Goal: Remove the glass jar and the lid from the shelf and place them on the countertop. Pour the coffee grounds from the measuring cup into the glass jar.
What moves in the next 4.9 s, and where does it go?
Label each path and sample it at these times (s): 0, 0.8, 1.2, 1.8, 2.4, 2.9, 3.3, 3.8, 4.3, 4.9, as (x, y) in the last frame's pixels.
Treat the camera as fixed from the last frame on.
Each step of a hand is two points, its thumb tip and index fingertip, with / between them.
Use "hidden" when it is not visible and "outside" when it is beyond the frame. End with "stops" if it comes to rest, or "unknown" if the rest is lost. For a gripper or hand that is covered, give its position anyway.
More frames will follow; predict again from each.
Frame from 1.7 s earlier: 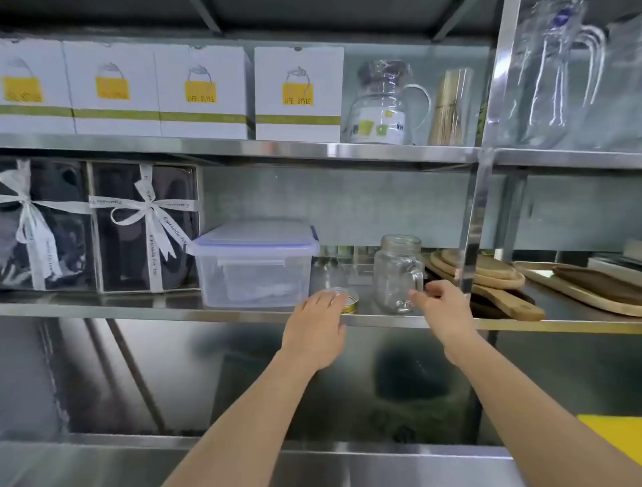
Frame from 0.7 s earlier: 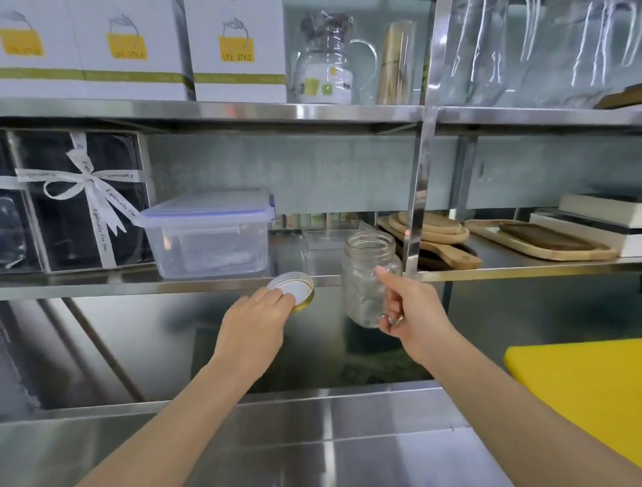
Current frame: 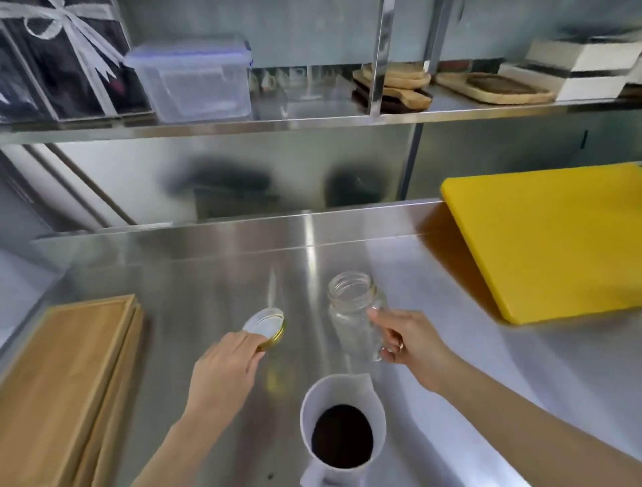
glass jar with handle: (356, 315) (383, 372) (388, 378) (384, 378) (384, 378) (384, 378) (384, 378) (384, 378) (385, 377) (393, 424)
gold metal jar lid: (264, 327) (269, 408) (267, 412) stops
small translucent plastic measuring cup: (343, 430) (343, 430) (343, 430) (342, 435) (363, 471) (366, 470) (376, 476) outside (537, 464) (505, 428)
left hand: (259, 351)/(263, 340) (259, 442)/(267, 441) (260, 439)/(267, 439) (311, 410)/(325, 407) outside (341, 445)/(316, 407) (361, 479)/(351, 453) (345, 436)/(355, 443) (409, 409)/(420, 420) (385, 449)/outside
right hand: (365, 314)/(381, 330) (393, 384)/(419, 420) (394, 398)/(397, 418) (398, 443)/(404, 411) (364, 465)/(362, 411) outside/(419, 477) outside outside outside (575, 430)/(605, 480)

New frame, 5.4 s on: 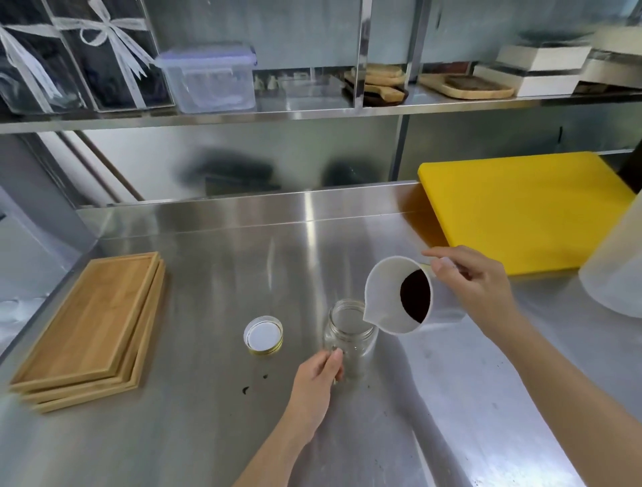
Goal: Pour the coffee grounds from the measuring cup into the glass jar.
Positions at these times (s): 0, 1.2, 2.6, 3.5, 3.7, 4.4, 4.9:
small translucent plastic measuring cup: (411, 295) (371, 284) (366, 277) (354, 283) (353, 284) (355, 276) (360, 269)
right hand: (437, 260)/(422, 253) (360, 265)/(367, 255) (360, 273)/(365, 258) (355, 280)/(356, 267) (350, 278)/(349, 267) (351, 268)/(352, 264) (366, 275)/(357, 263)

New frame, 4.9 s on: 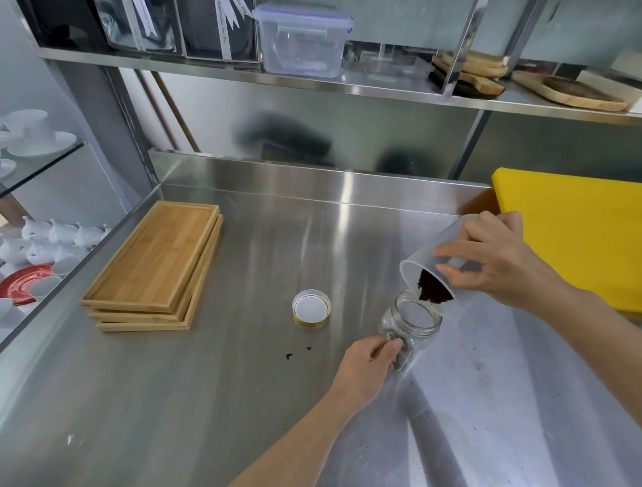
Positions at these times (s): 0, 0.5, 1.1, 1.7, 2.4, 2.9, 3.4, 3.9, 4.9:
small translucent plastic measuring cup: (442, 263) (442, 262) (442, 262) (446, 261) (452, 259) (452, 259) (451, 254) stops

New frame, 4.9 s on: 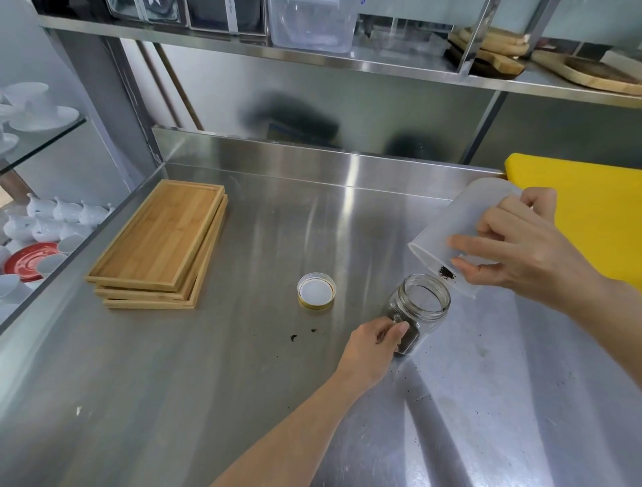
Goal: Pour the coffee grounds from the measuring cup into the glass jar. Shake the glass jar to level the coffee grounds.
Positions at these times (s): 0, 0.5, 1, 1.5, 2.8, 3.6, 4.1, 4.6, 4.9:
glass jar with handle: (417, 313) (417, 313) (416, 315) (415, 315) (414, 314) (413, 315) (413, 312) (405, 302) (387, 299)
small translucent plastic measuring cup: (465, 234) (461, 236) (451, 245) (455, 256) (471, 301) stops
left hand: (405, 322)/(394, 347) (404, 321)/(389, 345) (403, 322)/(390, 344) (404, 321)/(389, 344) (402, 323)/(395, 346) (397, 321)/(392, 344) (400, 327)/(401, 347) (312, 229)/(327, 232) (359, 262)/(380, 274)
right hand: (459, 251)/(458, 235) (455, 252)/(454, 237) (445, 266)/(441, 252) (450, 275)/(450, 261) (510, 303)/(493, 312) (440, 323)/(454, 301) (387, 335)/(423, 291) (387, 329)/(418, 276) (366, 334)/(392, 274)

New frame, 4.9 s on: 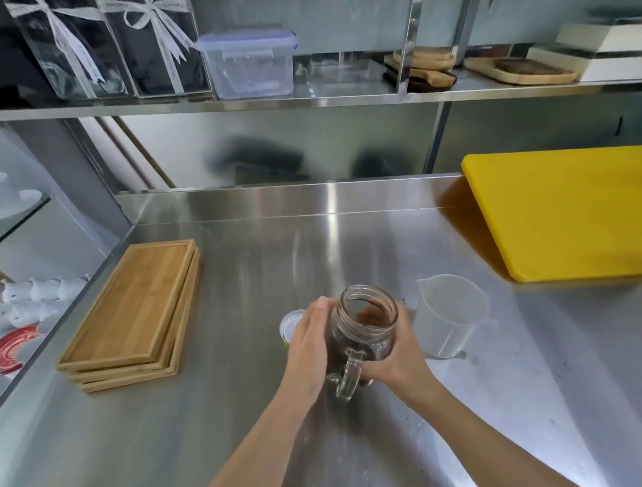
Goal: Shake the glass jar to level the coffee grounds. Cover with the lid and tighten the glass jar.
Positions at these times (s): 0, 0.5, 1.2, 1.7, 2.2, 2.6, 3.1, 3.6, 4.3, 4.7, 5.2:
glass jar with handle: (362, 330) (346, 346) (329, 345) (367, 344) (371, 351) (367, 363) (365, 370) stops
gold metal jar lid: (294, 327) (294, 327) (294, 327) (294, 327) (294, 327) (294, 327) (294, 327) (306, 328) (309, 297) (357, 304) (364, 308)
left hand: (327, 299)/(350, 305) (335, 315)/(367, 325) (317, 317)/(336, 313) (341, 302)/(360, 312) (343, 320)/(362, 321) (340, 331)/(362, 337) (344, 337)/(366, 343) (320, 327)/(316, 318) (314, 301)/(314, 311) (341, 286)/(354, 293) (347, 290)/(364, 297)
right hand: (346, 372)/(363, 303) (345, 384)/(349, 309) (379, 276)/(365, 287) (362, 307)/(327, 322) (379, 312)/(347, 323) (384, 321)/(356, 336) (377, 329)/(353, 341) (370, 316)/(360, 331) (368, 323)/(362, 337) (372, 323)/(363, 330) (350, 333)/(360, 284)

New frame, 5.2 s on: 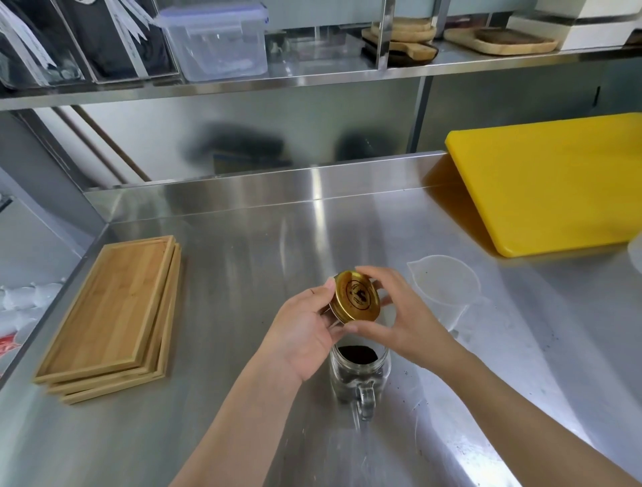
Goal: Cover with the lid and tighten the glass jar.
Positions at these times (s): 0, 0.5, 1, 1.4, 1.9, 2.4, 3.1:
gold metal jar lid: (355, 297) (362, 321) (356, 348) (350, 357) (338, 361) (331, 366) (339, 365)
left hand: (337, 279)/(355, 285) (355, 330)/(336, 303) (387, 410)/(358, 325) (389, 395)/(350, 328) (388, 396)/(347, 326) stops
right hand: (342, 323)/(350, 272) (351, 348)/(344, 295) (360, 371)/(333, 317) (367, 371)/(321, 332) (346, 379)/(320, 321) (321, 361)/(353, 318) (366, 370)/(322, 339)

